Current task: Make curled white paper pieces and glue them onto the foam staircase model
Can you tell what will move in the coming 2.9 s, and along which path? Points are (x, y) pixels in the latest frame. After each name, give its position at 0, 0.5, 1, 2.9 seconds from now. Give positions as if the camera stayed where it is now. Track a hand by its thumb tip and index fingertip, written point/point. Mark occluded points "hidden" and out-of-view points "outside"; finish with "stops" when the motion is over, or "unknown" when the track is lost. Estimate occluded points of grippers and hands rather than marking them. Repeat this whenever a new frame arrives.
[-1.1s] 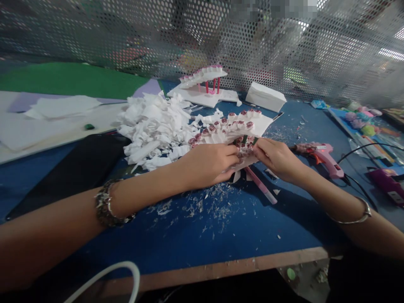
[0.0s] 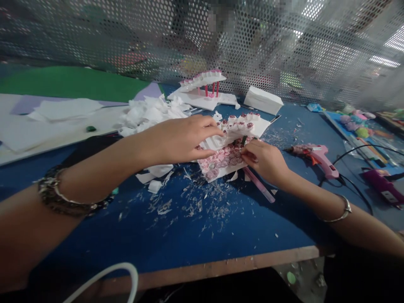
pink and white decorated foam staircase model: (232, 147) (232, 147) (232, 147) (272, 118)
left hand: (213, 150)/(220, 136) (205, 118)/(199, 125) (202, 113)/(191, 124) (183, 117)/(177, 126)
right hand: (246, 155)/(244, 157) (277, 126)/(270, 128) (270, 96)/(268, 107) (284, 109)/(289, 105)

